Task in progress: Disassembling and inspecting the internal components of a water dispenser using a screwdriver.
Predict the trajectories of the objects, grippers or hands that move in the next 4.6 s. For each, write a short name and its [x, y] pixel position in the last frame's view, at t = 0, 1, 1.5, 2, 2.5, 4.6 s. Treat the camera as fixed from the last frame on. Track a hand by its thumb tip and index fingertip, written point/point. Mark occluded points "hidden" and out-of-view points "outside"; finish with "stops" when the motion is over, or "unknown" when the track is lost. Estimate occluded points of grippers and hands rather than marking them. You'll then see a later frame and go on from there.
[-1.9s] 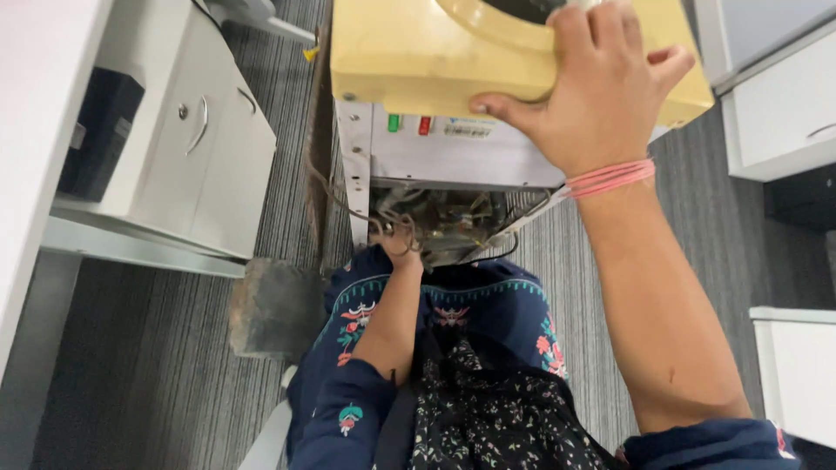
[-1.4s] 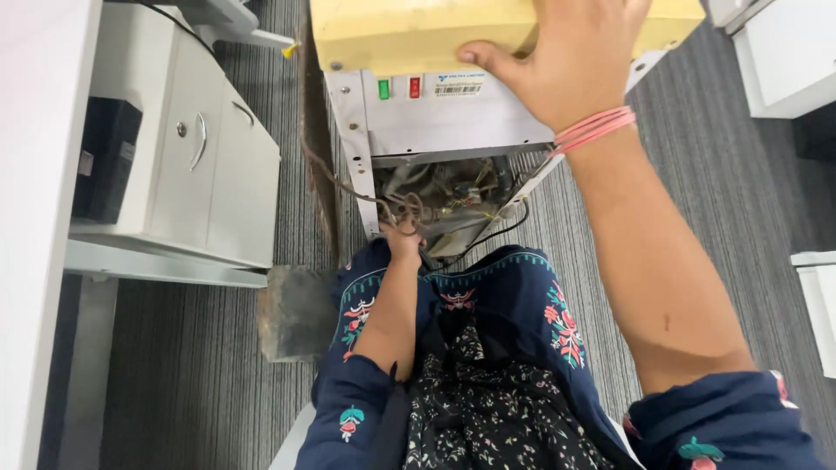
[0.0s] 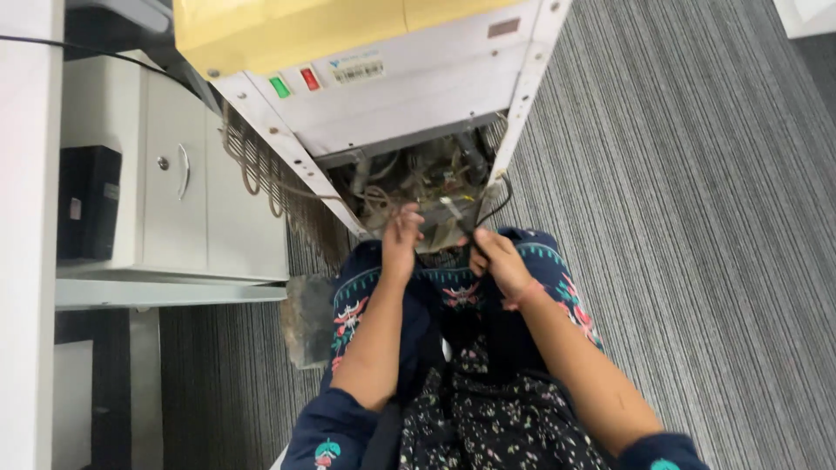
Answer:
white water dispenser with yellow top: [372, 98] [454, 75] [458, 78] [468, 82] [468, 84] [371, 81]
black-handled screwdriver: [468, 231] [396, 237] [321, 144] [339, 132] [331, 137] [422, 248]
left hand: [414, 221]/[418, 214] [402, 223]/[395, 222] [384, 216]/[347, 206] [381, 220]/[348, 204] [382, 221]/[348, 204] outside
right hand: [476, 235]/[460, 249] [420, 247]/[401, 232] [336, 170]/[327, 131] [353, 164]/[354, 124] [348, 164]/[350, 126] [435, 265]/[430, 244]

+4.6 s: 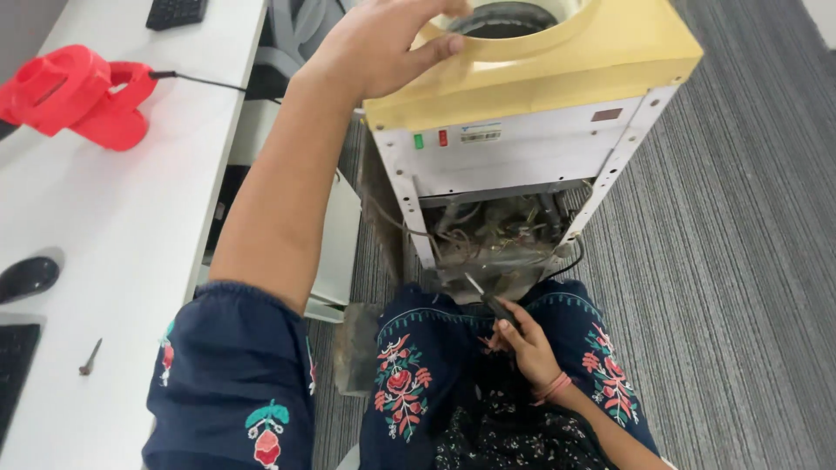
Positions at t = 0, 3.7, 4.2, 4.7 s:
white water dispenser with yellow top: [494, 150] [505, 186] [487, 178] [459, 165]
black-handled screwdriver: [491, 302] [578, 163] [563, 191] [469, 245]
right hand: [503, 321]/[498, 299] [555, 162]/[579, 156] [555, 196]/[546, 199] [482, 265]/[474, 238]

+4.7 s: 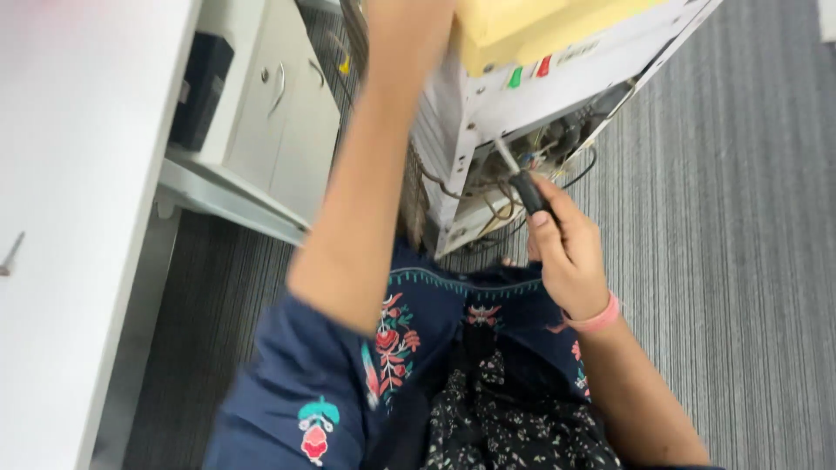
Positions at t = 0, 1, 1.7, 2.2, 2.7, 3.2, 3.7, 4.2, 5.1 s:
white water dispenser with yellow top: [549, 85] [526, 125] [526, 125] [520, 125] [516, 125] [501, 105] hidden hidden [515, 98]
black-handled screwdriver: [525, 187] [556, 218] [545, 140] [548, 154] [550, 146] [524, 110] [528, 87] [526, 110] [519, 148]
small metal screw: [489, 68] [489, 68] [489, 68] [504, 91] [497, 72] [490, 55] [481, 34] [482, 62] [484, 100]
left hand: outside [425, 237]/[403, 208] [408, 236]/[361, 182] unknown
right hand: [539, 212]/[531, 179] [569, 246]/[568, 216] [558, 174]/[561, 144] [571, 184]/[555, 152] [572, 166]/[532, 174] [521, 152]/[547, 100] [526, 105]/[535, 80] [530, 113]/[542, 100] [512, 165]/[521, 138]

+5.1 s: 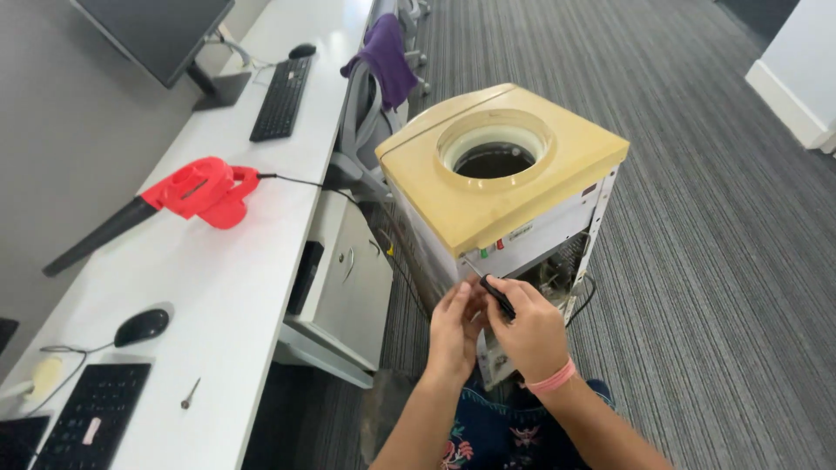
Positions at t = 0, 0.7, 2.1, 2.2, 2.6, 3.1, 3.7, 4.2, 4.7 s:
black-handled screwdriver: [491, 287] [485, 303] [479, 295] [478, 299] [480, 300] [482, 293] [507, 300] [497, 304] [486, 294]
small metal screw: [464, 257] hidden [447, 265] [450, 269] [452, 267] [455, 270] [463, 272] [470, 273] [456, 270]
left hand: [464, 290]/[477, 281] [458, 270]/[469, 271] [443, 273]/[462, 270] [452, 274]/[465, 272] [456, 274]/[464, 270] [453, 269]/[471, 263] [469, 272]/[484, 270] [469, 277]/[482, 275] [465, 280]/[481, 271]
right hand: [490, 300]/[491, 280] [494, 334]/[476, 323] [484, 331]/[479, 323] [484, 332]/[477, 327] [491, 310]/[490, 301] [494, 308]/[486, 293] [518, 323]/[518, 305] [499, 336]/[488, 313] [502, 321]/[501, 289]

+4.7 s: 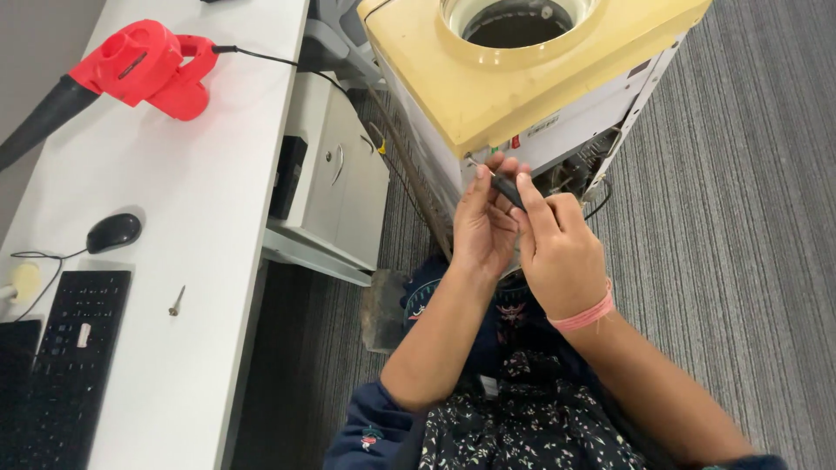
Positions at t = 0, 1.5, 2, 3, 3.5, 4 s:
black-handled screwdriver: [503, 185] [504, 193] [504, 192] [520, 214] [526, 242] [533, 248]
small metal screw: [469, 157] [470, 163] [470, 161] [474, 157] [455, 147] hidden
left hand: [477, 171]/[495, 162] [490, 179]/[497, 170] [487, 175]/[489, 166] [467, 160]/[474, 166] [449, 153]/[454, 153] [374, 172]/[388, 182]
right hand: [518, 216]/[521, 179] [524, 221]/[514, 191] [521, 213]/[514, 186] [532, 258]/[506, 242] [542, 279]/[522, 277] [563, 258]/[548, 245]

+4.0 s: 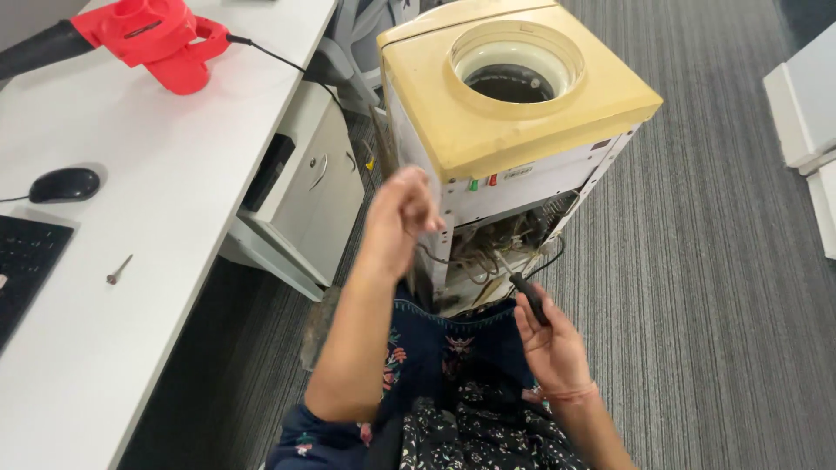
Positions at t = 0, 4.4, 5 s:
white water dispenser with yellow top: [507, 172] [536, 173] [539, 170]
black-handled screwdriver: [521, 285] [515, 205] [518, 204]
left hand: [415, 171]/[423, 184] [505, 97]/[491, 92] unknown
right hand: [546, 300]/[535, 285] [511, 213]/[526, 204] [510, 214]/[530, 198]

